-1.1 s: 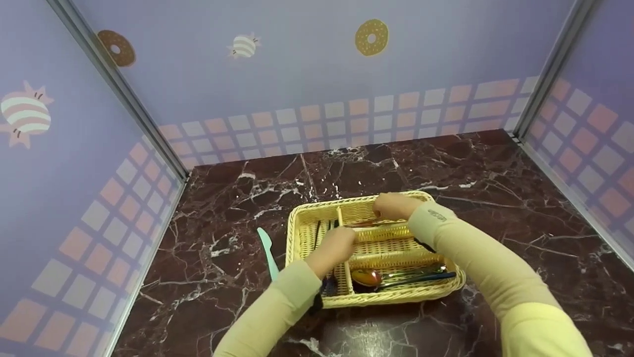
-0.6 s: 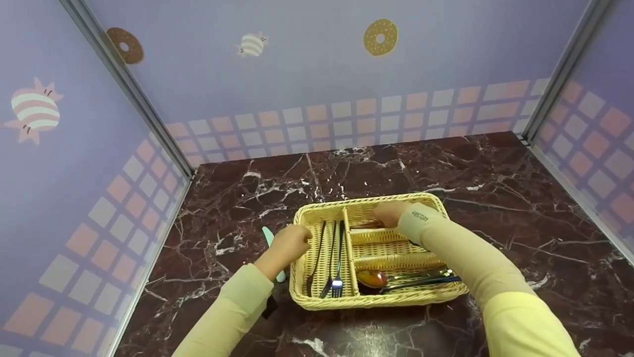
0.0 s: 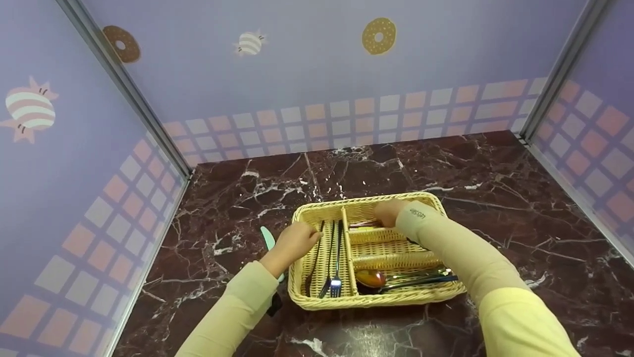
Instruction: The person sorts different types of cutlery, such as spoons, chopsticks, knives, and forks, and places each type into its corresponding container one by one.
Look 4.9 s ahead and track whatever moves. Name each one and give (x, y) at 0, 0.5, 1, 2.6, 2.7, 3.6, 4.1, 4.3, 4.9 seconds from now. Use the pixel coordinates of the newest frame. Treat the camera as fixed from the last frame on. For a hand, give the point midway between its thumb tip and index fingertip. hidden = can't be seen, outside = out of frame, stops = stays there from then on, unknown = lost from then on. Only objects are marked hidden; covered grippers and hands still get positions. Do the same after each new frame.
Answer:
mint green plastic knife: (271, 247) (271, 247) (271, 247) (271, 247) (271, 247) (271, 252) (289, 203) (322, 189) (375, 196)
left hand: (312, 233) (316, 225) (347, 213) unknown
right hand: (383, 218) (382, 214) (383, 207) (415, 205) (417, 207) (412, 214) (403, 210) (387, 200) (372, 187)

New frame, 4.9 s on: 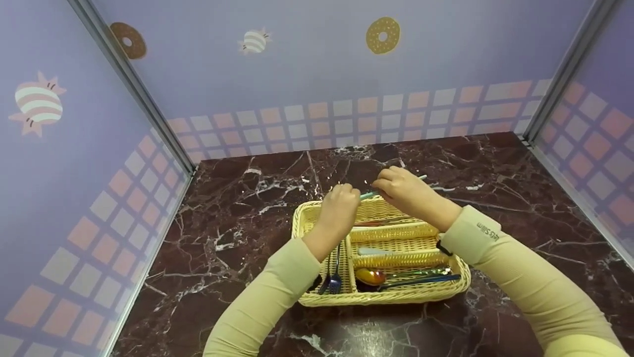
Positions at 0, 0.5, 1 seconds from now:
mint green plastic knife: (374, 193) (378, 216) (385, 248)
left hand: (352, 197) (337, 203) (281, 222)
right hand: (373, 185) (383, 213) (392, 239)

